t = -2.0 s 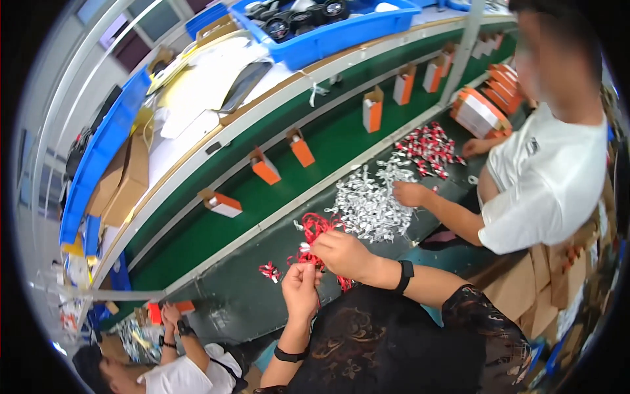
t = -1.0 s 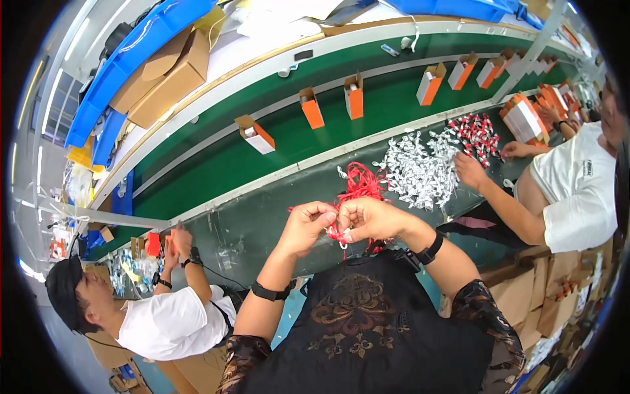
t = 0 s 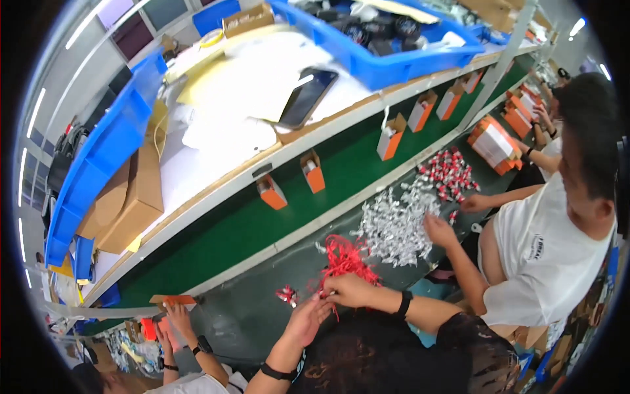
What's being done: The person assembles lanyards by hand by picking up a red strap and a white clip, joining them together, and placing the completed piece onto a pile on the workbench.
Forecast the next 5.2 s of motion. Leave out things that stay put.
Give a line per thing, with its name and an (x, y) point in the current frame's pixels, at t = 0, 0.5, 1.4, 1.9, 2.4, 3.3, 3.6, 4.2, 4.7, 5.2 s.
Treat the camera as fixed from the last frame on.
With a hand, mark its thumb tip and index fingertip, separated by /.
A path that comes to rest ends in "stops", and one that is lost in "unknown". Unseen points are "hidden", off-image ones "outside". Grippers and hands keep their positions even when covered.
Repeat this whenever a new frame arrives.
red lanyard strap: (323, 294) (344, 278) (447, 108) hidden hidden hidden hidden hidden hidden hidden
small white clip: (318, 295) (343, 276) hidden hidden hidden hidden hidden hidden hidden hidden
red lanyard strap: hidden hidden hidden hidden hidden (339, 304) (336, 299) (336, 298) (336, 319) (279, 327)
left hand: (314, 293)/(328, 293) (319, 303)/(323, 296) (279, 333)/(281, 337) (298, 356)/(289, 344) (300, 333)/(296, 330) (320, 338)/(316, 330) (319, 336)/(316, 329) (322, 338)/(316, 331) (323, 280)/(339, 284) (260, 349)/(280, 347)
right hand: (330, 297)/(329, 292) (341, 285)/(339, 280) (447, 109)/(452, 110) (460, 84)/(468, 82) (466, 122)/(470, 121) (339, 310)/(349, 307) (339, 319)/(342, 317) (345, 317)/(342, 313) (356, 358)/(349, 358) (360, 287)/(363, 268)

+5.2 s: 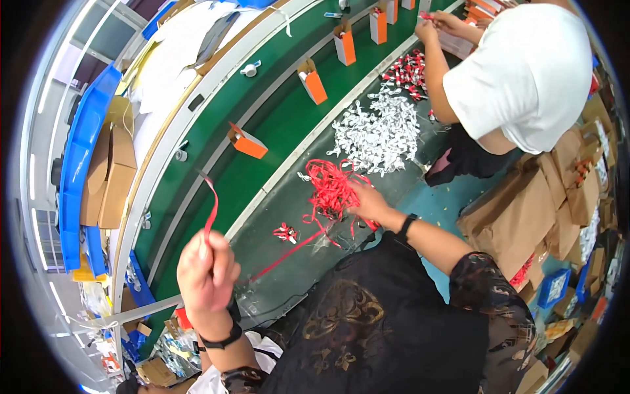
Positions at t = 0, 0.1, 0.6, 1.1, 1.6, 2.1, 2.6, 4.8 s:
tangled bunch of red straps: (333, 190) (328, 188) (324, 193) (321, 186) (325, 190) (304, 189) (314, 187) (316, 185)
red lanyard strap: (212, 222) (244, 290) (202, 291) (234, 281) (259, 270) (268, 281) (264, 284) (275, 266)
left hand: (195, 246)/(219, 246) (187, 275)/(208, 276) (202, 318)/(211, 304) (227, 295)/(235, 285) (249, 277)/(257, 273) (254, 275)/(261, 267) (253, 267)/(269, 264) (245, 270)/(281, 218)
right hand: (351, 208)/(347, 188) (340, 207)/(332, 187) (306, 183)/(303, 185) (337, 189)/(337, 179) (373, 243)/(373, 237) (346, 214)/(355, 218) (326, 218)/(320, 203) (281, 274)/(286, 268)

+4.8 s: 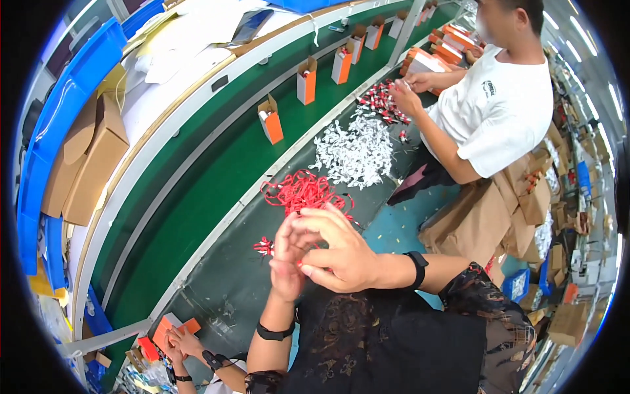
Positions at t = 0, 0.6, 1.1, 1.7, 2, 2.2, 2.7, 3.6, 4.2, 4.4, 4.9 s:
red lanyard strap: (300, 264) (309, 249) (299, 264) (313, 213) (310, 224) (305, 237) (290, 233) (318, 257) (281, 223) (291, 254) (244, 228)
small white clip: hidden hidden (334, 151) (300, 210) (298, 211) (296, 221) (272, 224) (317, 250) (301, 253) (297, 254) (246, 228)
left hand: (272, 270)/(297, 216) (304, 261)/(309, 265) (296, 274)/(302, 276) (302, 222)/(311, 221) (303, 235)/(312, 235) (296, 245)/(307, 246) (288, 235)/(296, 235) (302, 250)/(304, 248) (286, 242)/(280, 227) (294, 264)/(290, 256) (246, 234)/(244, 231)
right hand: (309, 271)/(313, 264) (314, 202)/(317, 201) (335, 151)/(334, 151) (314, 211)/(306, 206) (310, 213)/(305, 208) (311, 217)/(303, 210) (289, 216)/(289, 212) (319, 252)/(313, 256) (288, 226)/(282, 228) (304, 249)/(297, 252) (358, 247)/(357, 240)

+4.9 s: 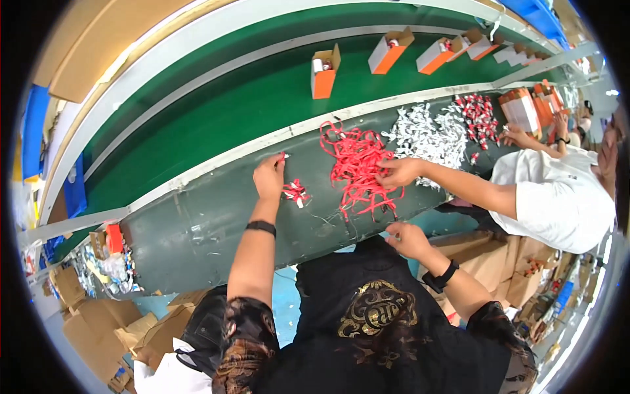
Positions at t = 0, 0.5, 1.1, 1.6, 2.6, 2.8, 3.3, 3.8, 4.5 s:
red lanyard strap: hidden (389, 199) (418, 215) (426, 226) (404, 264) (420, 227) (358, 233) (330, 245) (347, 222)
left hand: (283, 163)/(282, 158) (300, 200)/(298, 194) (409, 222)/(411, 209) (339, 208)/(369, 212) (354, 222)/(370, 195) (378, 248)/(382, 253) (326, 221)/(328, 238) (322, 224)/(331, 223) (352, 227)/(345, 222)
right hand: (389, 240)/(390, 232) (394, 202)/(395, 195) (445, 233)/(438, 232) (481, 224)/(473, 226) (400, 240)/(383, 238) (474, 163)/(466, 152) (397, 205)/(395, 203) (421, 187)/(434, 177) (434, 185)/(429, 184)

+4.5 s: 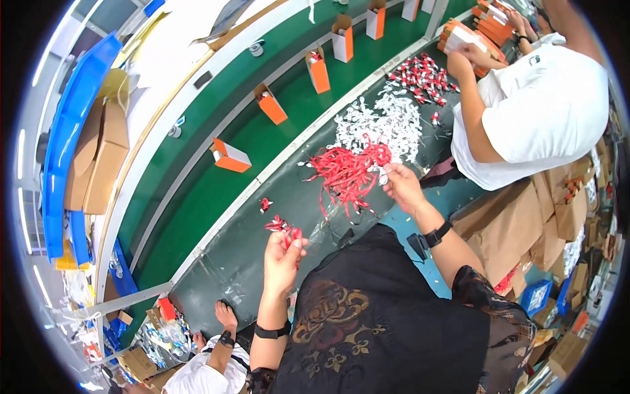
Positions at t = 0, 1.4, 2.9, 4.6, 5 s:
red lanyard strap: (293, 236) (290, 217) (285, 228) hidden hidden
small white clip: (383, 175) (291, 216) (287, 225) hidden hidden
red lanyard strap: hidden hidden hidden (294, 185) (280, 199)
left hand: (299, 239)/(293, 237) (291, 234)/(293, 236) (287, 240)/(278, 226) (320, 183)/(308, 145) (303, 200)/(321, 175)
right hand: (386, 170)/(383, 172) (293, 210)/(293, 206) (284, 229)/(287, 228) (301, 184)/(309, 188) (252, 218)/(274, 207)

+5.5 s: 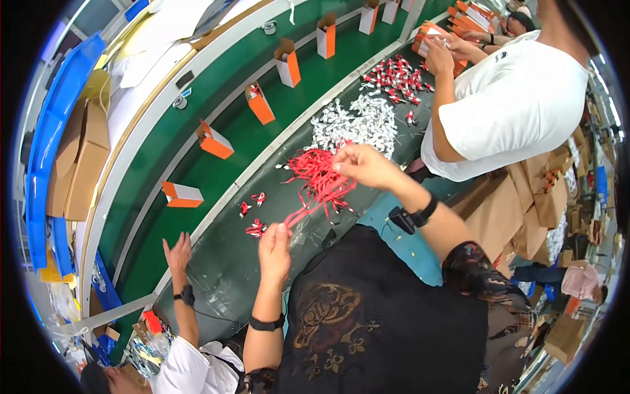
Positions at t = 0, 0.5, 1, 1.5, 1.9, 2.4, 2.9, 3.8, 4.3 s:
red lanyard strap: (307, 209) (285, 239) (289, 233) (280, 226) (277, 227) (279, 247) (286, 257) (291, 238) (274, 214)
small white clip: hidden (368, 159) (350, 159) (278, 235) (269, 233) (286, 258) (291, 269) (287, 234) (277, 209)
left hand: (279, 227)/(288, 238) (277, 244)/(277, 255) (292, 235)/(290, 242) (275, 221)/(276, 233) (269, 220)/(285, 218) (272, 238)/(268, 235) (274, 245)/(273, 246) (289, 237)/(297, 236) (275, 214)/(272, 213)
right hand: (337, 172)/(334, 167) (369, 162)/(369, 159) (357, 161)/(350, 158) (288, 233)/(288, 234) (277, 234)/(277, 223) (292, 248)/(292, 247) (290, 253)/(288, 246) (308, 251)/(301, 247) (361, 230)/(358, 225)

